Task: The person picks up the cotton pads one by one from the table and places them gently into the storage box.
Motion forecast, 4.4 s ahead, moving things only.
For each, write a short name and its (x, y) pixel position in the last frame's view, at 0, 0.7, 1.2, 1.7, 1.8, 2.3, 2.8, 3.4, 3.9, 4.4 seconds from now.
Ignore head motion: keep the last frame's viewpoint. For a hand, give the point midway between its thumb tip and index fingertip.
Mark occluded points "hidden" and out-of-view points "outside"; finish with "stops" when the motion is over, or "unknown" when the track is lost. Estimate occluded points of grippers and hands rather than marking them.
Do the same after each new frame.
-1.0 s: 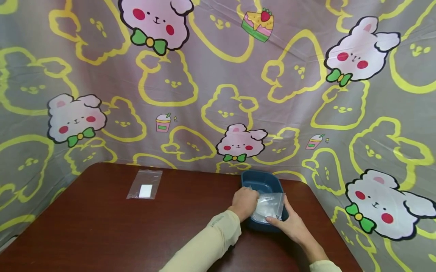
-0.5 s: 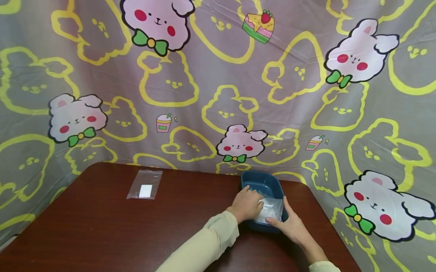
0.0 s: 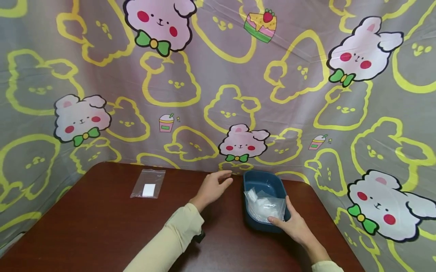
cotton pad in clear plastic bag: (149, 184) (149, 184) (153, 183) (152, 182) (152, 183) (151, 182) (152, 181) (169, 176) (199, 176) (235, 179)
left hand: (232, 176) (163, 171) (152, 177) (152, 182) (152, 183) (151, 185) (150, 183) (167, 177) (197, 177) (234, 179)

